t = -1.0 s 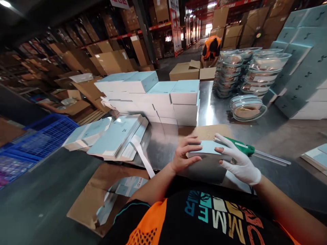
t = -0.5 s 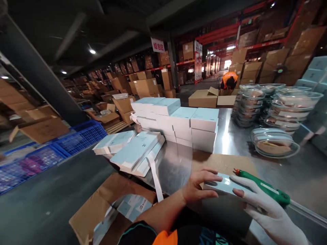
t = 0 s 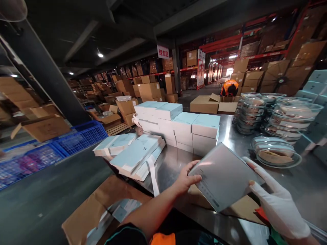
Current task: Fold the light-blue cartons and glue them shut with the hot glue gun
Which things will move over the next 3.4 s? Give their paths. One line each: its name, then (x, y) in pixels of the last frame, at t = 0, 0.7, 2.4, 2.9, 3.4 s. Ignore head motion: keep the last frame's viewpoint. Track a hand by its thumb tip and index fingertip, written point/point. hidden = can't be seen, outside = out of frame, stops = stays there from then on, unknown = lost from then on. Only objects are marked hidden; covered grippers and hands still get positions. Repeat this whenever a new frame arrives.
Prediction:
light-blue carton: (225, 177) (199, 125) (184, 114) stops
light-blue carton: (136, 152) (136, 152) (142, 144) (220, 195) (233, 202)
left hand: (202, 181)/(200, 164) (185, 126)/(185, 129) (139, 135)/(131, 138) (204, 208)/(218, 183) (225, 214)/(217, 177)

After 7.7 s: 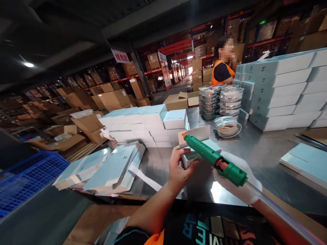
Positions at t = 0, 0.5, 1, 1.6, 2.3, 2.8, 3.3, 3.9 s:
light-blue carton: (200, 160) (199, 173) (206, 174) (200, 167) (186, 154) (182, 152) (190, 159) (200, 164)
green hot glue gun: (215, 159) (230, 147) (225, 166) stops
oval glass container with lid: (227, 125) (227, 125) (227, 125) (227, 125) (225, 124) (227, 128) (240, 138) (243, 127)
left hand: (196, 160)/(190, 151) (188, 156)/(183, 149) (193, 160)/(190, 153) (194, 163)/(195, 159) (170, 151)/(162, 136) (168, 161)/(159, 153) (175, 170)/(166, 158) (186, 181)/(178, 165)
right hand: (214, 166)/(218, 169) (224, 153)/(222, 159) unknown

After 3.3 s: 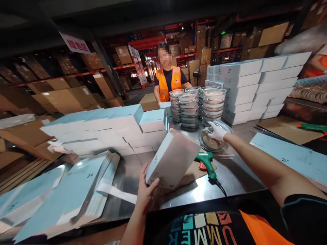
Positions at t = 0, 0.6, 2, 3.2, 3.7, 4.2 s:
light-blue carton: (173, 161) (183, 163) (182, 174) (183, 172) (180, 170) (181, 174)
oval glass container with lid: (216, 133) (221, 124) hidden hidden hidden hidden
left hand: (157, 176)/(146, 164) (170, 185)/(160, 169) (175, 186)/(171, 169) (182, 173)/(174, 163) (176, 170)/(169, 162) (168, 170)/(165, 162)
right hand: (207, 133)/(207, 125) (222, 134)/(240, 115) (199, 158)/(200, 150) (199, 166)/(202, 168) unknown

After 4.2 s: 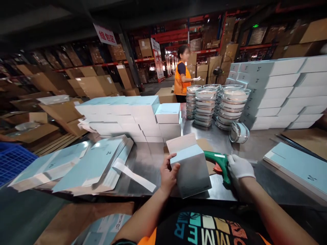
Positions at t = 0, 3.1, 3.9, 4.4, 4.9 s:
light-blue carton: (190, 169) (165, 104) stops
light-blue carton: (91, 164) (91, 164) (98, 155) (132, 160) (198, 167)
left hand: (178, 162)/(175, 155) (149, 158)/(150, 157) (95, 151)/(83, 152) (127, 151)/(126, 155) (181, 166)/(167, 147)

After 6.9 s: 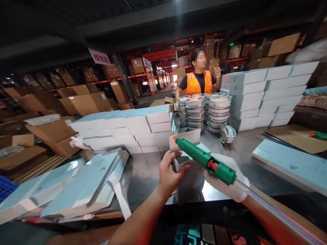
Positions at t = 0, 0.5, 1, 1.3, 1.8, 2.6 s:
light-blue carton: (190, 167) (195, 174) (204, 174) (203, 171) (187, 166) (173, 140)
green hot glue gun: (204, 159) (225, 152) (230, 173) stops
left hand: (188, 164)/(181, 154) (178, 159)/(172, 154) (183, 163)/(178, 156) (189, 167)/(184, 157) (185, 168)/(188, 160) (157, 151)/(133, 139)
right hand: (204, 166)/(208, 172) (216, 151)/(217, 160) (222, 139)/(220, 133) (206, 163)/(201, 147) (206, 167)/(199, 161) (218, 134)/(235, 125)

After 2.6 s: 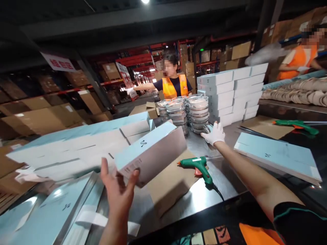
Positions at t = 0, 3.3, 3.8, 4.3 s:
light-blue carton: (152, 154) (170, 179) (169, 182) (174, 179)
green hot glue gun: (197, 164) hidden (196, 153) (198, 179)
left hand: (136, 169)/(103, 159) (167, 181)/(159, 174) (160, 178)/(154, 173) (162, 180)/(160, 173)

